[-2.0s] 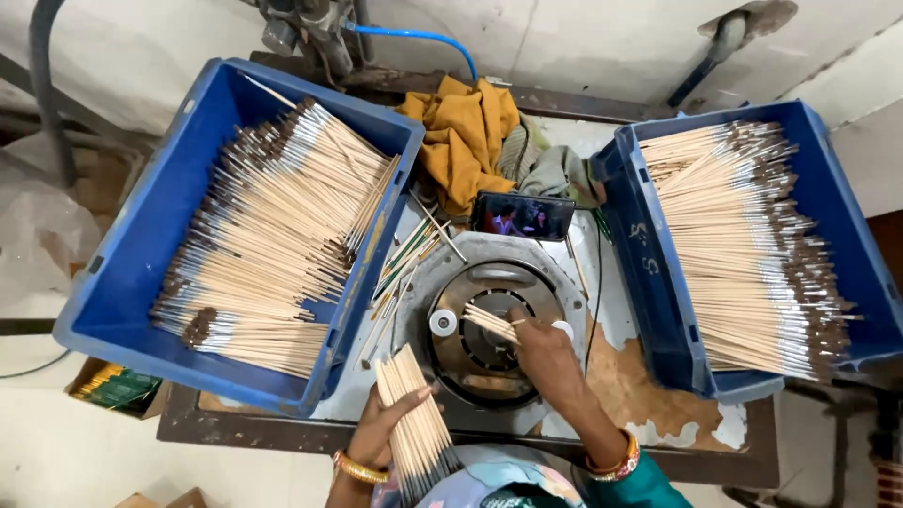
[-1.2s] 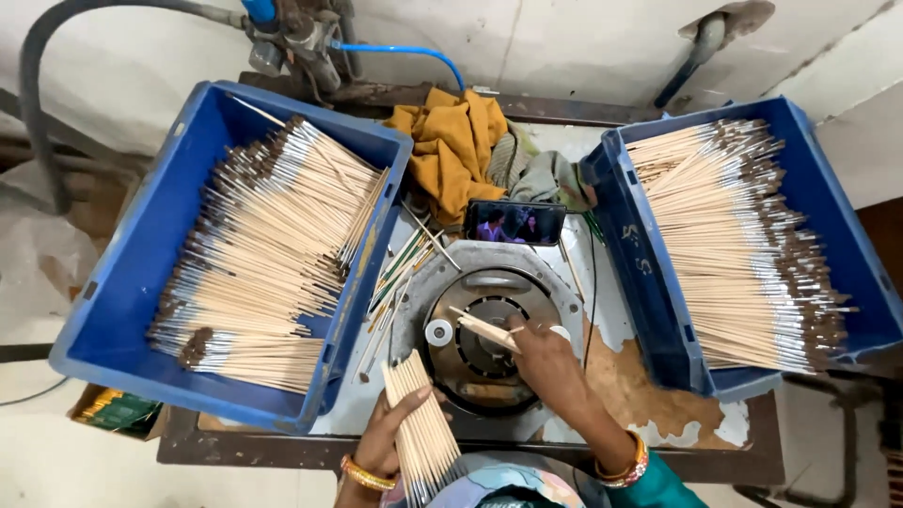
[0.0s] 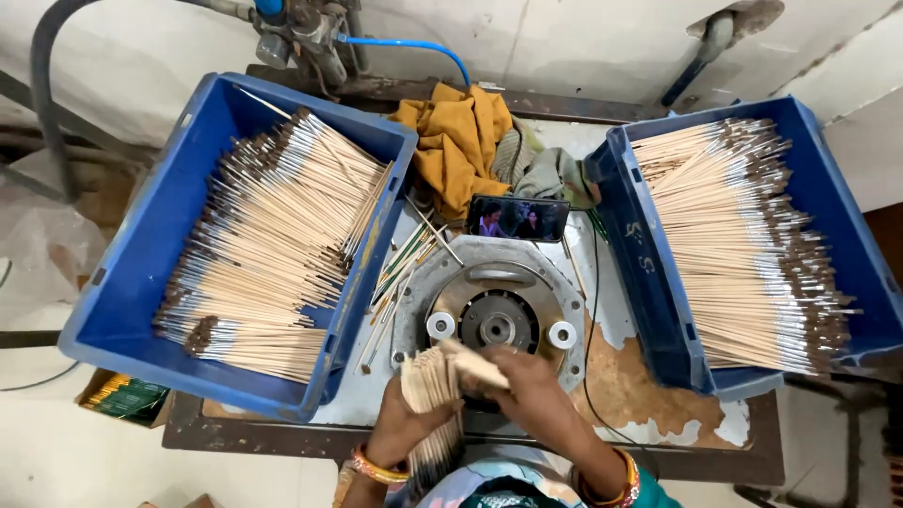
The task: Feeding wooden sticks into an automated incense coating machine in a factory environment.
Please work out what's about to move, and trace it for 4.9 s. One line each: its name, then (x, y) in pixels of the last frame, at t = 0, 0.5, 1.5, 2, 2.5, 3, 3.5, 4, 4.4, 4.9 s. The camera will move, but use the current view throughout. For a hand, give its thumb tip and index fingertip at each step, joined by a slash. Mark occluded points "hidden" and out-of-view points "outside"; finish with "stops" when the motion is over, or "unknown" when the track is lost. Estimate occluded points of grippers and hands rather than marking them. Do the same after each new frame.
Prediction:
large bundle of wooden paintbrushes: (432, 406) (421, 424) (421, 422) (426, 407) (425, 416) (419, 420) (430, 405) (425, 418) (430, 414) (430, 407)
small bunch of wooden paintbrushes: (480, 368) (493, 329) (494, 331) (544, 340) (494, 354) (493, 332) (511, 362) (498, 339) (510, 328) (477, 369)
left hand: (455, 407)/(451, 372) (435, 404)/(429, 388) (432, 405)/(425, 379) (448, 391)/(442, 372) (447, 411)/(442, 383) (429, 397)/(431, 385) (457, 396)/(450, 371) (441, 403)/(432, 380) (450, 395)/(442, 377) (454, 404)/(447, 375)
right hand: (487, 383)/(480, 358) (517, 341)/(511, 314) (515, 342)/(509, 320) (534, 361)/(520, 341) (490, 366)/(484, 342) (518, 343)/(511, 317) (507, 377)/(503, 361) (508, 358)/(499, 339) (521, 352)/(523, 333) (482, 379)/(479, 355)

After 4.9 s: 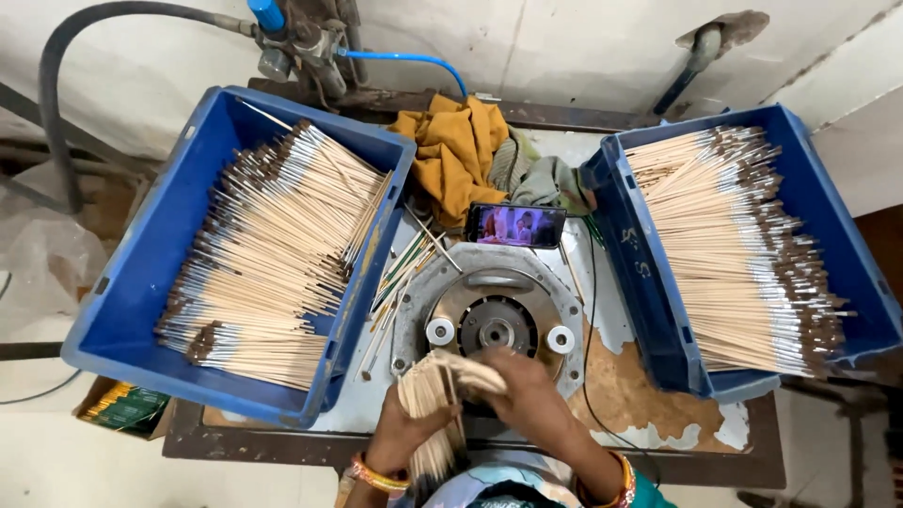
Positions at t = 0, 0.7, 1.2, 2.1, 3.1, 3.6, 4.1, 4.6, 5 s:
large bundle of wooden paintbrushes: (430, 413) (425, 428) (429, 426) (420, 426) (423, 426) (424, 425) (434, 408) (417, 433) (430, 413)
small bunch of wooden paintbrushes: (477, 374) (494, 344) (496, 340) (490, 338) (497, 345) (497, 343) (467, 393) (491, 344) (492, 377)
left hand: (454, 410)/(447, 381) (442, 418)/(435, 396) (435, 396)/(435, 384) (432, 405)/(430, 394) (440, 413)/(429, 387) (426, 395)/(430, 385) (465, 414)/(463, 376) (428, 418)/(427, 404) (456, 403)/(449, 378)
right hand: (481, 384)/(479, 361) (504, 360)/(496, 339) (521, 353)/(511, 323) (513, 351)/(507, 332) (508, 364)/(501, 341) (518, 357)/(508, 329) (474, 400)/(477, 381) (509, 349)/(500, 331) (499, 385)/(499, 367)

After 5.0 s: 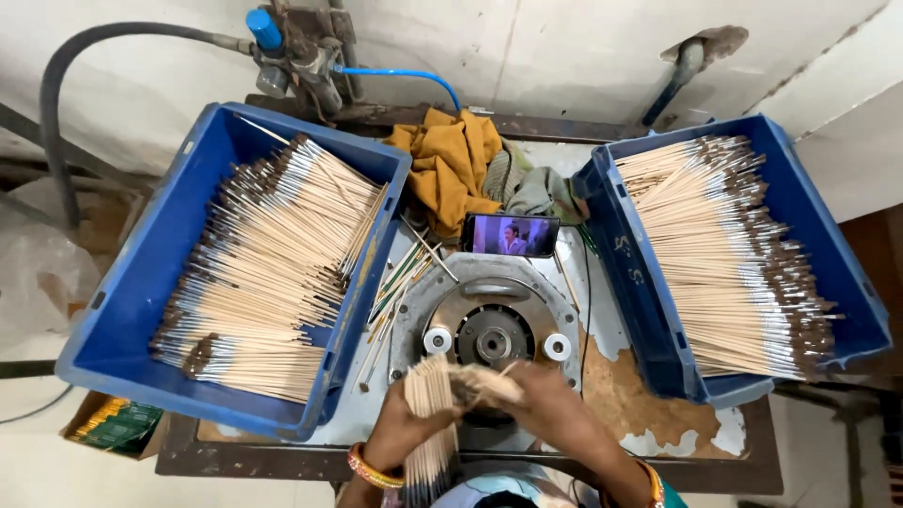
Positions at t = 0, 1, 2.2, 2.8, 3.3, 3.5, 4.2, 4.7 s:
large bundle of wooden paintbrushes: (430, 419) (424, 429) (424, 420) (411, 443) (430, 428) (419, 436) (428, 439) (435, 415)
small bunch of wooden paintbrushes: (492, 382) (493, 347) (468, 384) (488, 349) (501, 343) (487, 348) (494, 350) (467, 405)
left hand: (457, 409)/(449, 384) (434, 409)/(430, 391) (448, 421)/(446, 395) (423, 425)/(420, 414) (451, 412)/(439, 381) (424, 415)/(422, 402) (435, 408)/(432, 395) (463, 423)/(464, 389)
right hand: (499, 390)/(499, 372) (509, 359)/(504, 327) (479, 396)/(475, 374) (508, 360)/(500, 334) (521, 359)/(515, 338) (508, 362)/(500, 336) (518, 361)/(506, 330) (480, 409)/(473, 392)

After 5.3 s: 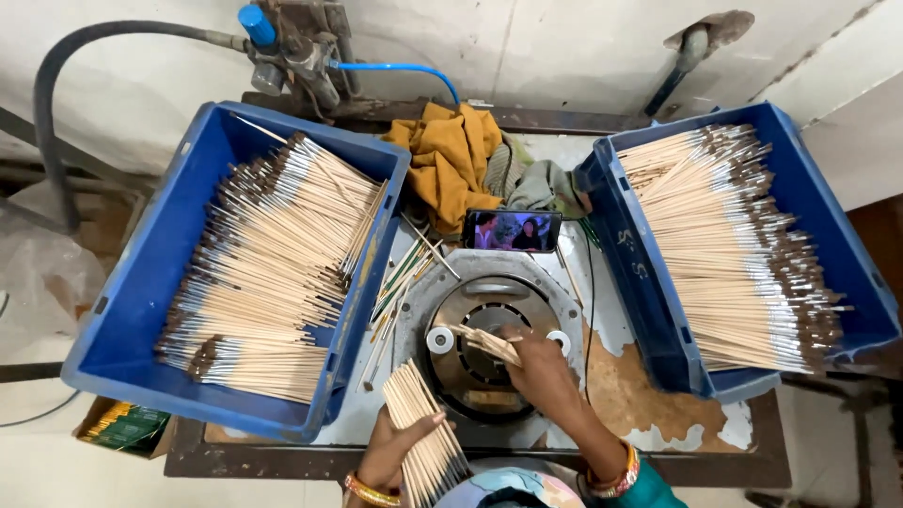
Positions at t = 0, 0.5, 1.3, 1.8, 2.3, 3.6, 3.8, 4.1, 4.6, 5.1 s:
large bundle of wooden paintbrushes: (423, 433) (433, 423) (434, 425) (432, 422) (446, 421) (418, 429) (425, 426) (426, 430) (423, 441) (410, 436)
small bunch of wooden paintbrushes: (495, 346) (497, 344) (500, 349) (516, 345) (514, 356) (644, 354) (734, 293) hidden hidden hidden
left hand: (434, 418)/(426, 397) (447, 401)/(442, 387) (451, 411)/(448, 391) (451, 416)/(440, 387) (468, 419)/(463, 394) (431, 416)/(427, 396) (436, 405)/(432, 388) (437, 407)/(431, 391) (433, 420)/(428, 400) (435, 420)/(427, 394)
right hand: (509, 364)/(501, 339) (522, 353)/(514, 321) (522, 354)/(516, 325) (514, 363)/(509, 342) (488, 375)/(496, 375) (631, 373)/(649, 336) (726, 310)/(740, 282) (709, 342)/(687, 288) (729, 363)/(699, 323) (538, 346)/(530, 348)

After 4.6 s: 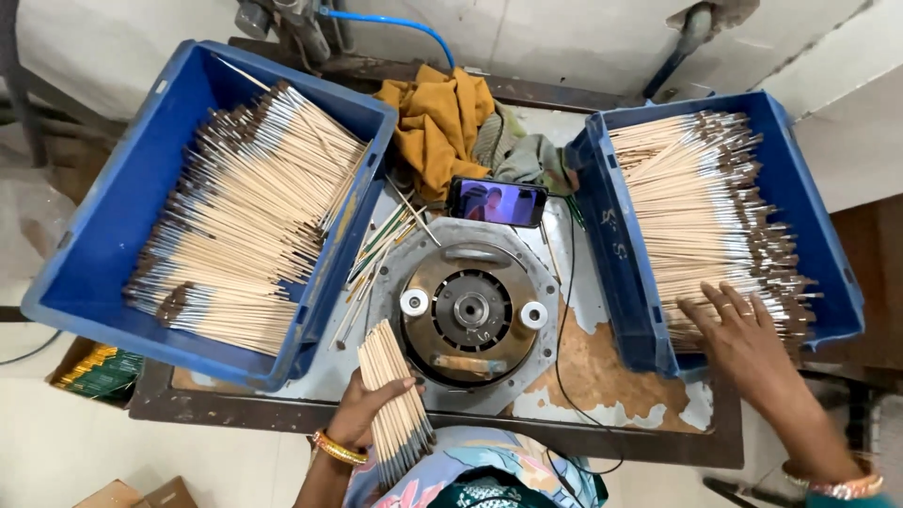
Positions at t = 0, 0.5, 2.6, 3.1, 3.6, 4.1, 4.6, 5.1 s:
large bundle of wooden paintbrushes: (394, 401) (381, 394) hidden hidden (368, 385) (381, 360) (393, 371) (416, 349)
small bunch of wooden paintbrushes: hidden (487, 328) hidden hidden (481, 377) (509, 287) (499, 293) (450, 327)
right hand: (700, 346)/(676, 305) (514, 313)/(506, 315) unknown

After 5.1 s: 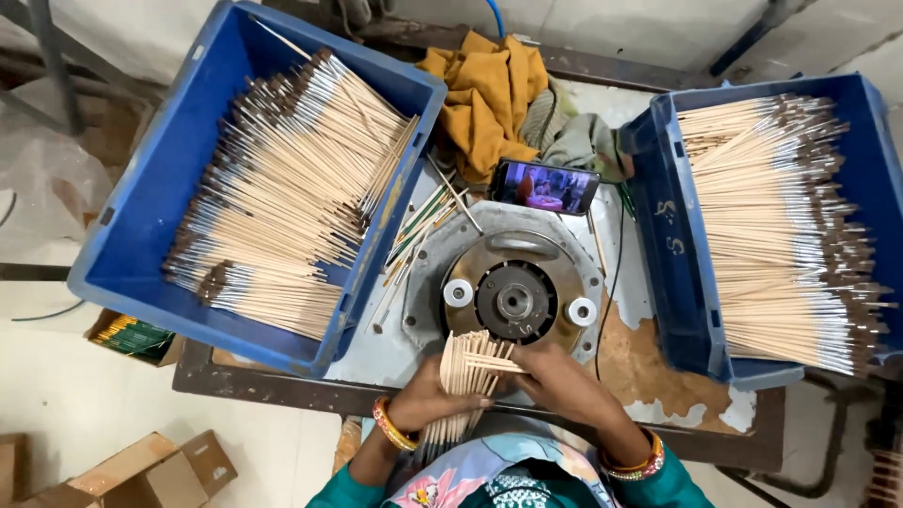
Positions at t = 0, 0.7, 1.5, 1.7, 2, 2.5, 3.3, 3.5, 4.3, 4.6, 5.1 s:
large bundle of wooden paintbrushes: (461, 385) (418, 394) (423, 391) (436, 391) (432, 375) (440, 392) (439, 389) (445, 381) (463, 400) (433, 377) (432, 394)
small bunch of wooden paintbrushes: (498, 364) (510, 308) (508, 307) (522, 334) (564, 317) (512, 334) (494, 348) (587, 328) (492, 383) (530, 318) (505, 347)
left hand: (485, 403)/(492, 368) (435, 374)/(432, 358) (437, 373)/(434, 359) (461, 385)/(457, 358) (457, 368)/(451, 352) (464, 390)/(463, 365) (467, 393)/(462, 364) (475, 373)/(472, 356) (484, 405)/(491, 376) (454, 370)/(451, 358) (458, 395)/(455, 367)
right hand: (512, 374)/(506, 363) (529, 318)/(525, 300) (528, 317)/(524, 299) (510, 348)/(505, 331) (557, 334)/(554, 321) (507, 353)/(503, 333) (500, 363)/(488, 345) (562, 344)/(551, 322) (511, 392)/(507, 374) (559, 338)/(555, 317) (509, 361)/(506, 342)

